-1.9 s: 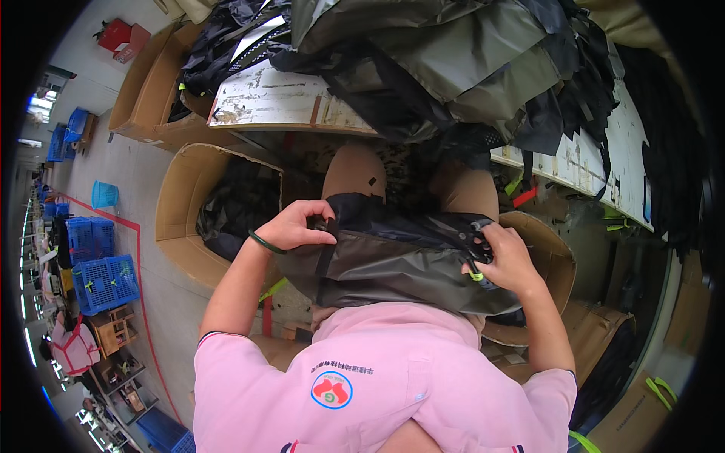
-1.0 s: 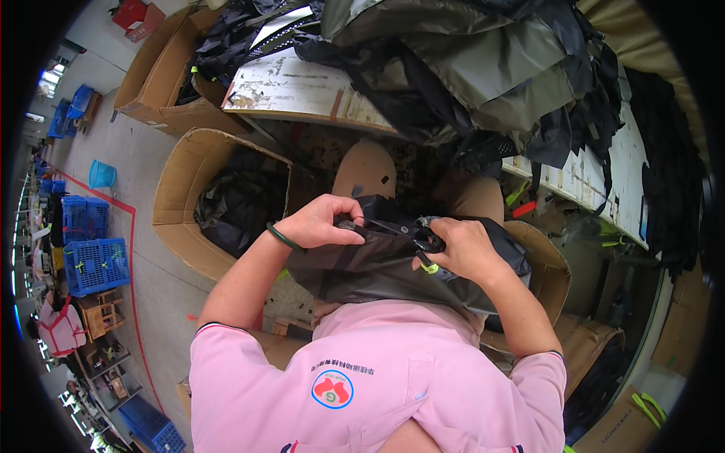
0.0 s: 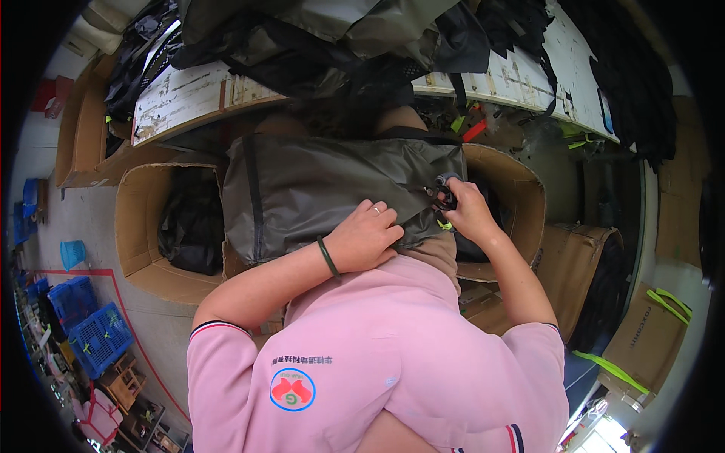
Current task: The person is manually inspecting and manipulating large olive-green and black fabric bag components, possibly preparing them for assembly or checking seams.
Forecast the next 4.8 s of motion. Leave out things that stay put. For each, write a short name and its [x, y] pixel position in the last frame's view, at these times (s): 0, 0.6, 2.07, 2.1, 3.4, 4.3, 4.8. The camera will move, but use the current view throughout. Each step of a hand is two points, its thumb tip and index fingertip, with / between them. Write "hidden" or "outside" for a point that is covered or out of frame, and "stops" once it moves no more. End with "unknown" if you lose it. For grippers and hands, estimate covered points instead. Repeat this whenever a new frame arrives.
black scissors with neon tag: [439, 197] [457, 229] [448, 229] [447, 226] [509, 3] [453, 18] [477, 52]
olive and black fabric bag: [334, 193] [353, 185] [351, 181] [349, 177] hidden hidden hidden
left hand: [393, 250]/[395, 241] [401, 236]/[404, 235] [398, 230]/[400, 230] [398, 230]/[400, 229] unknown
right hand: [442, 210]/[448, 196] [467, 254]/[487, 224] [456, 256]/[481, 235] [456, 255]/[481, 234] [457, 2]/outside [416, 16]/[445, 7] [443, 43]/[465, 34]

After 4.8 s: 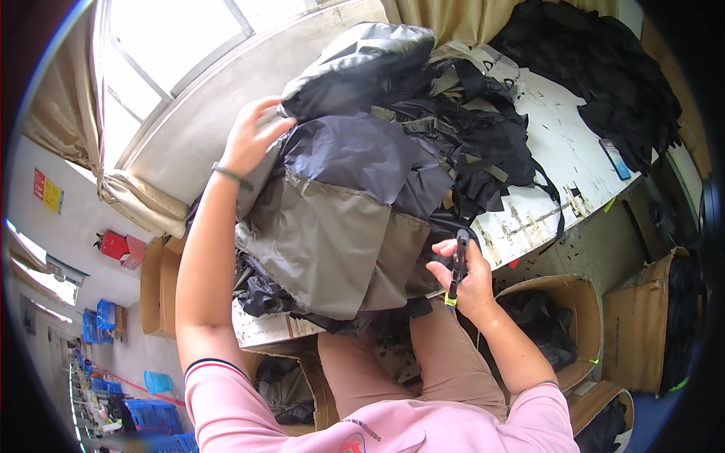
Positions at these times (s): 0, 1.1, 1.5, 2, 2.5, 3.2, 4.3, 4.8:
black scissors with neon tag: [460, 260] [526, 330] [535, 339] [525, 317] [466, 338] [396, 378] [389, 386] [402, 379]
olive and black fabric bag: [357, 68] [240, 194] hidden hidden hidden hidden hidden hidden
olive and black fabric bag: [340, 221] [375, 378] [417, 397] [419, 393] [413, 396] [394, 413] [390, 419] [396, 417]
left hand: [287, 119]/[282, 104] [375, 448]/[370, 438] [365, 394]/[359, 381] [346, 397]/[335, 394] [337, 388]/[325, 384] [352, 404]/[341, 397] [355, 411]/[346, 405] [352, 404]/[339, 399]
right hand: [429, 270]/[445, 247] [515, 348]/[522, 332] [537, 350]/[538, 339] [534, 326]/[531, 314] [469, 350]/[468, 338] [412, 397]/[416, 368] [403, 403]/[410, 377] [407, 395]/[418, 374]

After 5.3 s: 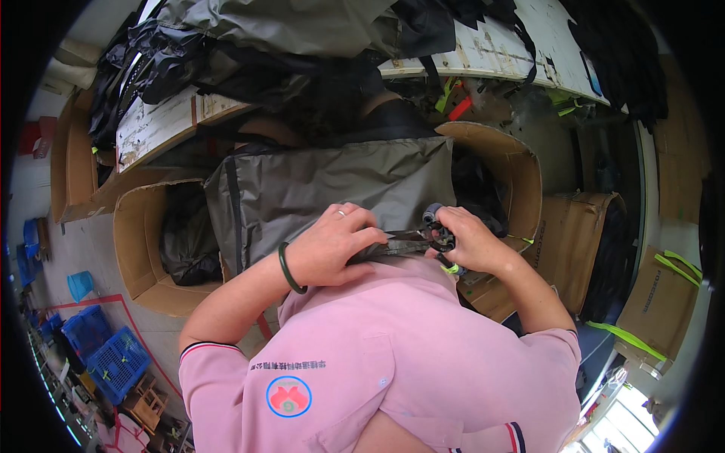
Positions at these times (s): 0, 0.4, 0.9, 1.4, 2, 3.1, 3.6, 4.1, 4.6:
black scissors with neon tag: [428, 234] [425, 235] [433, 231] [434, 232] [435, 234] [437, 236] [429, 220] [433, 206] outside
olive and black fabric bag: [334, 193] [336, 196] [333, 193] [332, 194] [333, 194] [334, 194] [326, 196] [328, 198] [190, 227]
left hand: [369, 269]/[378, 246] [380, 244]/[385, 241] [383, 241]/[387, 238] [385, 243]/[388, 241] [387, 244]/[388, 243] [389, 247]/[390, 245] [387, 247]/[393, 239] [258, 219]/[230, 197] [133, 304]/[130, 305]
right hand: [431, 256]/[442, 234] [436, 249]/[451, 229] [450, 246]/[465, 225] [450, 250]/[466, 227] [451, 253]/[471, 230] [451, 254]/[473, 233] [430, 255]/[451, 229] [421, 227]/[437, 208] [396, 6]/outside

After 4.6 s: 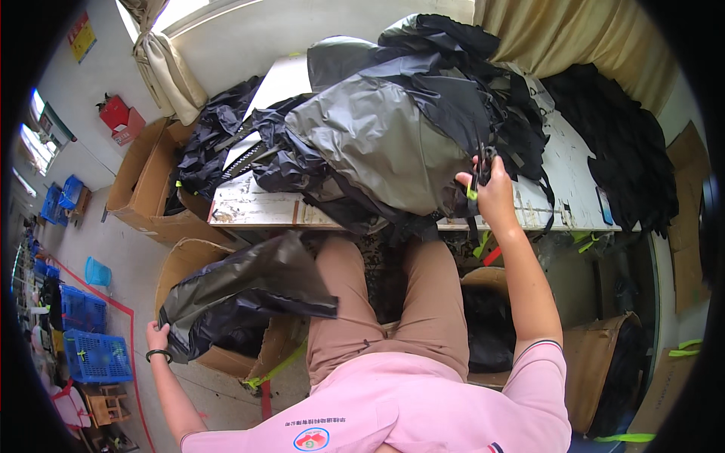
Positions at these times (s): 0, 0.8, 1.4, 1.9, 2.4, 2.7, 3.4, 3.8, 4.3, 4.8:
black scissors with neon tag: [480, 170] [553, 287] [531, 303] [526, 323] [503, 300] [501, 298] [483, 282] [426, 294] [370, 298] [366, 299]
olive and black fabric bag: [391, 142] [405, 185] [405, 307] [397, 323] [390, 328] [393, 326] [379, 322] [359, 329] stops
left hand: [163, 322]/[159, 321] [298, 134]/[282, 133] [301, 367]/[296, 355] [350, 293]/[349, 283] [308, 295]/[309, 290] [329, 297]/[330, 294] [318, 299]/[318, 291] [316, 319]/[313, 309] [324, 311]/[319, 302] [328, 311]/[322, 300]
right hand: [459, 178]/[482, 170] [525, 309]/[542, 293] [531, 316]/[536, 305] [522, 337]/[525, 325] [506, 312]/[508, 301] [505, 310]/[508, 300] [477, 299]/[488, 282] [428, 316]/[440, 294] [380, 321]/[394, 294] [377, 323]/[391, 295]

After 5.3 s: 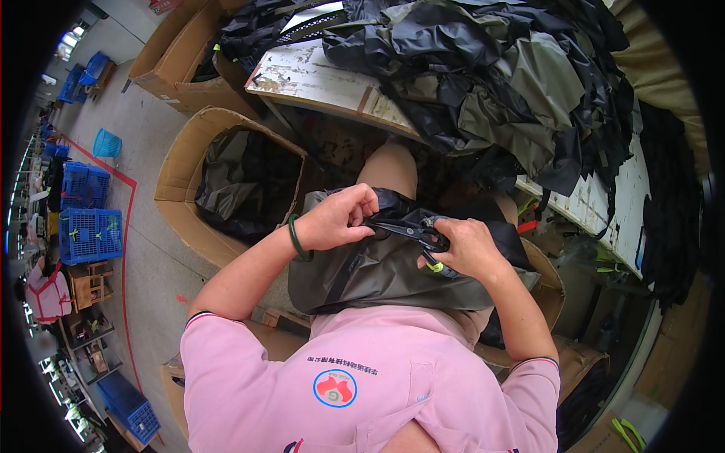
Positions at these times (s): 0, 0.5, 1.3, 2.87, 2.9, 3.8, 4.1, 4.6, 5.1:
black scissors with neon tag: [417, 232] [424, 236] [487, 297] [499, 301] [499, 301] [538, 260] [562, 142] [452, 29] [635, 333]
olive and black fabric bag: [391, 266] [394, 268] [420, 245] [425, 247] [425, 247] [405, 245] [208, 195] [273, 187] [273, 187]
olive and black fabric bag: [535, 83] [535, 83] [535, 83] [535, 83] [535, 83] [535, 83] [535, 83] [532, 77] [546, 155]
left hand: [371, 236]/[372, 213] [370, 239]/[380, 211] [385, 282]/[386, 270] [452, 297]/[453, 291] [453, 298]/[454, 292] [313, 206]/[317, 199] [155, 201]/[152, 194] [341, 93]/[334, 60] [426, 98]/[436, 58]
right hand: [421, 264]/[447, 242] [426, 267]/[452, 247] [487, 303]/[494, 297] [498, 321]/[524, 304] [498, 323]/[524, 305] [523, 279]/[545, 273] [541, 148]/[570, 146] [481, 53]/[488, 41] [605, 324]/[620, 315]

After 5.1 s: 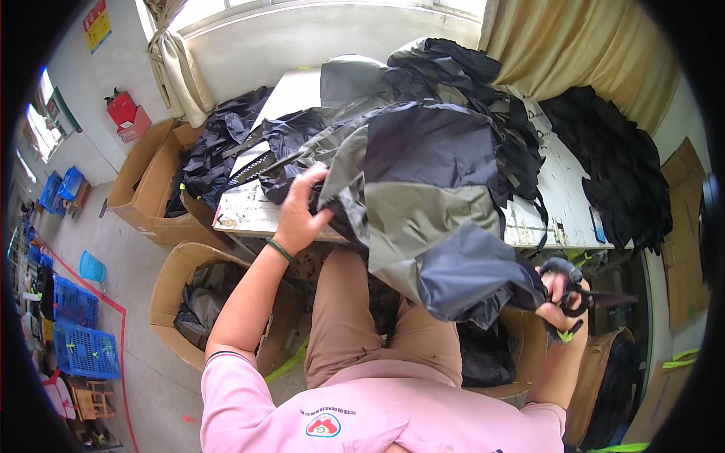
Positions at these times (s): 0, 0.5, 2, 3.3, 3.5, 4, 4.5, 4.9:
black scissors with neon tag: [580, 298] [595, 328] [495, 314] [480, 303] [422, 298] [388, 309] [380, 311] [425, 293]
olive and black fabric bag: [425, 215] [424, 331] [387, 329] [394, 328] [378, 332] [371, 338] [370, 342] [371, 327]
left hand: [334, 210]/[329, 180] [314, 353]/[312, 338] [305, 326]/[300, 315] [333, 323]/[329, 314] [334, 321]/[331, 313] [337, 317]/[338, 309] [338, 319]/[339, 312] [314, 292]/[315, 282]
right hand: [540, 310]/[557, 295] [567, 334]/[584, 327] [479, 320]/[487, 316] [471, 321]/[486, 304] [426, 325]/[439, 297] [400, 333]/[413, 304] [391, 334]/[403, 307] [424, 311]/[443, 299]

